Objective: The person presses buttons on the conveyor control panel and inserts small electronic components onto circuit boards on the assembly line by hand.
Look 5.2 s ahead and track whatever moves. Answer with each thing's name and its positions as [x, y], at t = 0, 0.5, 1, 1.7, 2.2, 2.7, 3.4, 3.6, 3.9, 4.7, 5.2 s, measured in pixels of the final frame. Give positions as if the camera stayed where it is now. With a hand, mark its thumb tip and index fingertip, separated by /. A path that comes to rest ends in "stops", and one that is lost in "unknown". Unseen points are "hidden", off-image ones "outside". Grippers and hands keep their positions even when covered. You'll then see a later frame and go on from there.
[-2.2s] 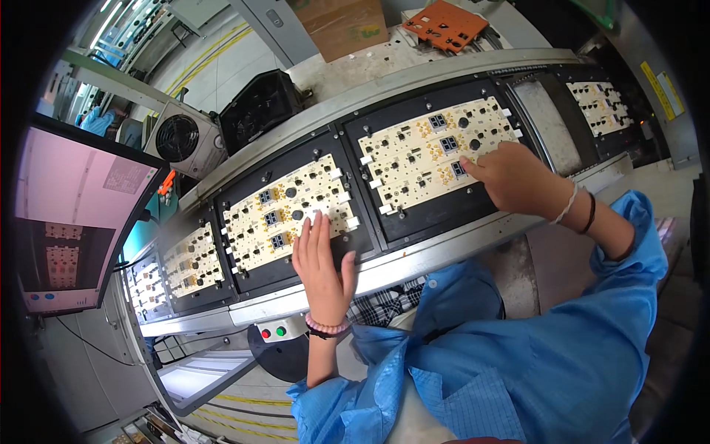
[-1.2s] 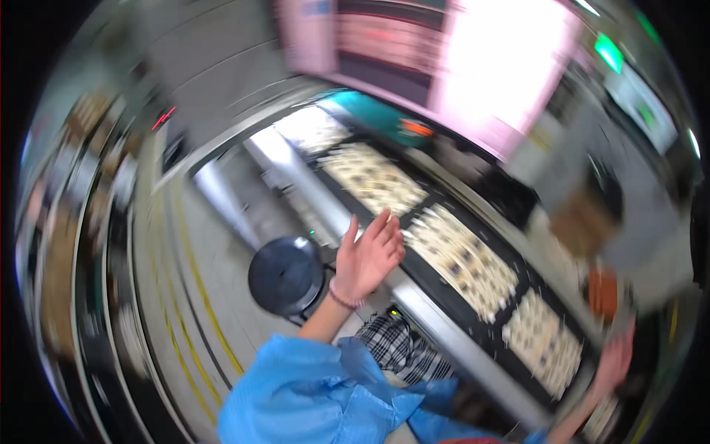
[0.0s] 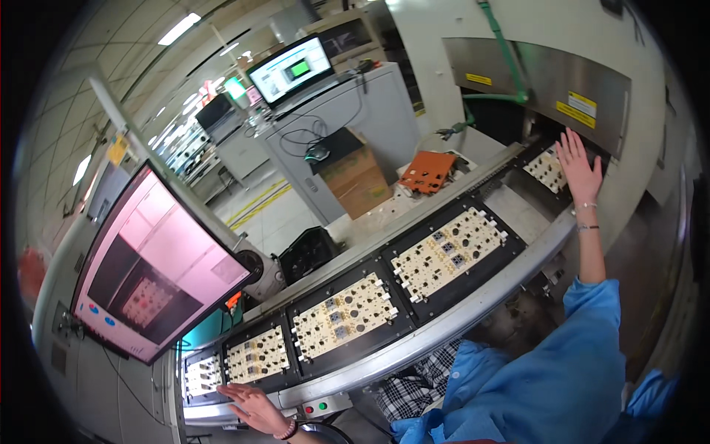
small black electronic component: hidden hidden hidden hidden hidden hidden [320, 334] [319, 310] hidden hidden hidden
left hand: [229, 407]/[217, 389] [241, 391]/[238, 372] [295, 382]/[294, 375] [294, 388]/[296, 383] [288, 389]/[288, 383] [282, 395]/[277, 387] [327, 362]/[321, 356] [328, 357]/[323, 351] [331, 359]/[325, 352] [322, 362]/[311, 353] [318, 358]/[312, 347]
right hand: [600, 149]/[571, 129] [534, 133]/[517, 123] [316, 230]/[311, 234] [311, 273]/[312, 267] [296, 258]/[296, 258] [281, 297]/[282, 298] [321, 328]/[320, 335] [317, 300]/[317, 309] [312, 289]/[309, 293] [316, 300]/[311, 299] [319, 295]/[312, 295]

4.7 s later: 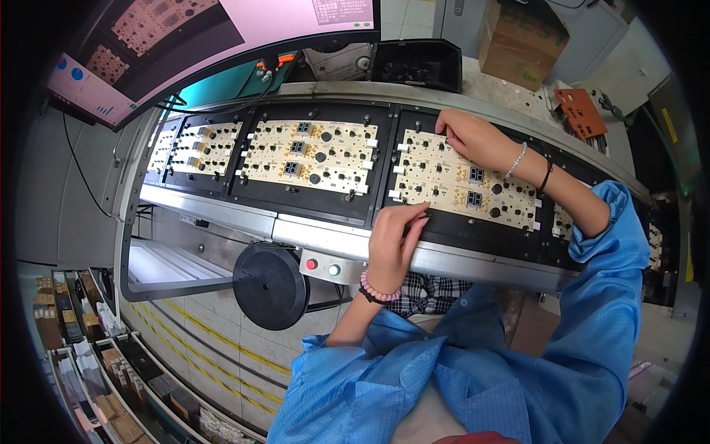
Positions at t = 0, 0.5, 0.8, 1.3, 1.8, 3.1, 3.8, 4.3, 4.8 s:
left hand: [422, 221]/[423, 203] [424, 213]/[432, 196] [438, 187]/[450, 165] [432, 193]/[446, 169] [414, 212]/[419, 193] [408, 184]/[407, 145] [410, 206]/[404, 158] [402, 239]/[398, 186] [449, 252]/[451, 194]
right hand: [449, 133]/[444, 127] [462, 133]/[449, 123] [482, 141]/[464, 129] [478, 157]/[474, 155] [454, 162]/[459, 160] [560, 184]/[554, 172] [566, 220]/[550, 195] [563, 246]/[549, 223] [547, 215]/[526, 191]

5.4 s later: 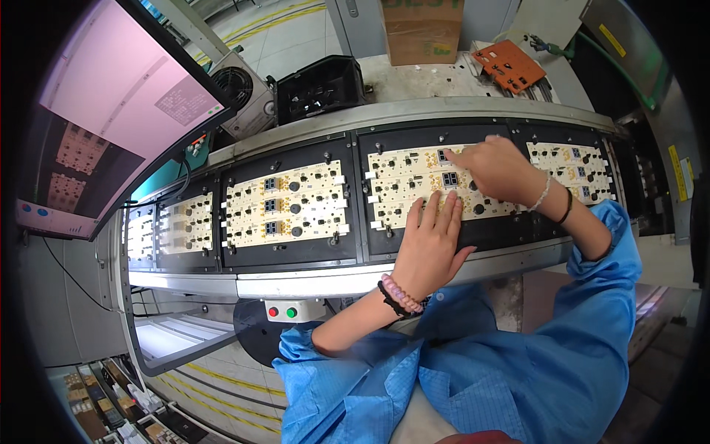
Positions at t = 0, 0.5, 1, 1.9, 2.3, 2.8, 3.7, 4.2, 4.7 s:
left hand: [472, 245]/[457, 200] [378, 267]/[365, 226] [319, 252]/[326, 239] [195, 298]/[204, 298] [252, 271]/[257, 273] [255, 268]/[258, 266] [258, 267]/[271, 271] [252, 267]/[267, 271] [291, 261]/[270, 241]
right hand: [473, 168]/[454, 159] [496, 178]/[472, 158] [421, 282]/[407, 278] [436, 257]/[425, 256] [388, 278]/[381, 270] [363, 291]/[355, 292] [306, 115]/[309, 109] [307, 98]/[305, 99] [283, 229]/[285, 225]

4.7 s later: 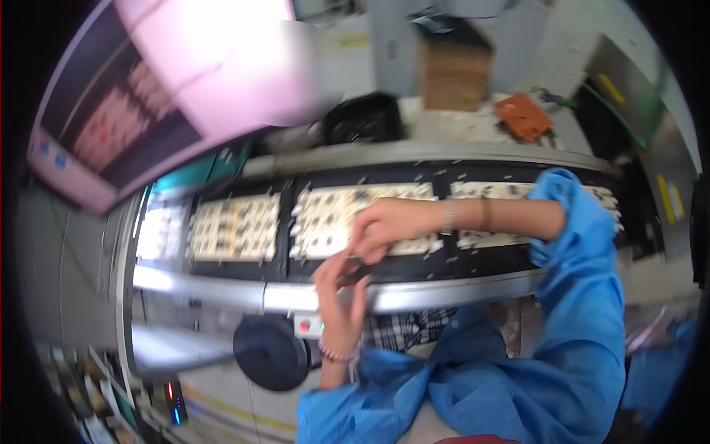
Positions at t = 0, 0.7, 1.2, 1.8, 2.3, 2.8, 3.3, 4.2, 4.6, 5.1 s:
small black electronic component: [355, 262] [339, 258] [331, 265] [328, 262] [306, 256] [304, 261] [299, 260] [289, 270] [293, 260] [281, 273]
left hand: [360, 280]/[346, 256] [339, 279]/[329, 265] [335, 278]/[325, 263] [325, 273]/[319, 268] [306, 260]/[301, 259] [307, 266]/[299, 264] [302, 266]/[293, 265] [291, 274]/[283, 274] [295, 266]/[287, 266] [283, 277]/[273, 276]
right hand: [357, 246]/[354, 244] [344, 252]/[340, 253] [337, 262]/[332, 258] [332, 258]/[328, 254] [247, 242]/[236, 234] unknown

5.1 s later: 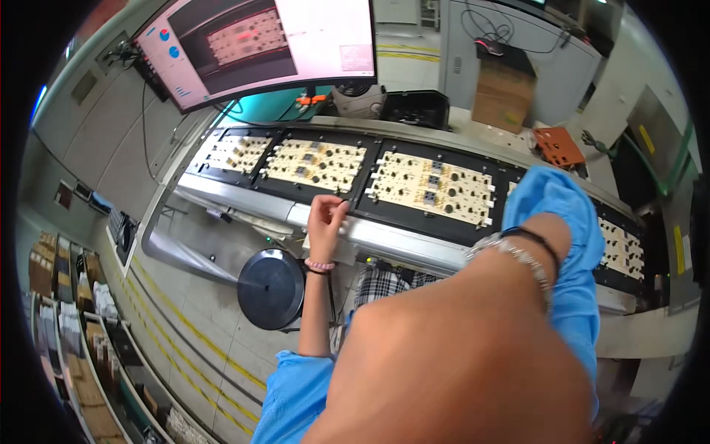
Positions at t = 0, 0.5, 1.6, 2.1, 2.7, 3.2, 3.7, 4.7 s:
left hand: [346, 204]/[338, 201] [344, 206]/[335, 203] [344, 209]/[344, 201] [336, 212]/[334, 208] [341, 218]/[340, 215] [337, 218]/[335, 215] [338, 211]/[336, 204] [397, 185]/[397, 180]

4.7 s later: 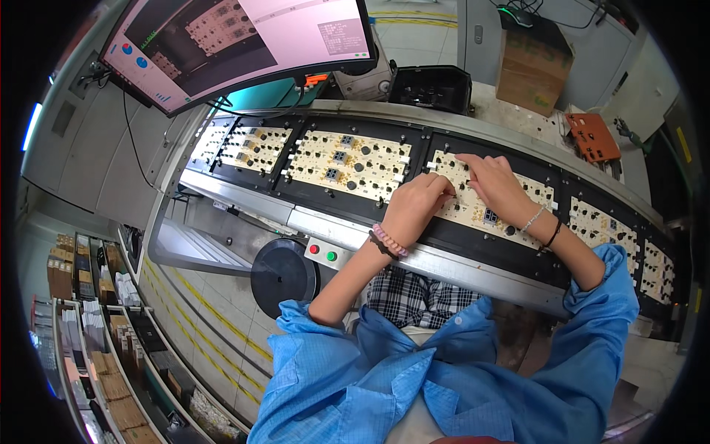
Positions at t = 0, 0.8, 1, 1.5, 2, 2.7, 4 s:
left hand: [447, 196]/[448, 191] [458, 197]/[460, 193] [461, 198]/[461, 195] [454, 201]/[458, 198] [429, 181]/[430, 161] [437, 190]/[435, 167] [424, 244]/[425, 201]
right hand: [474, 182]/[460, 157] [481, 171]/[469, 145] [488, 156]/[476, 130] [503, 178]/[483, 155] unknown

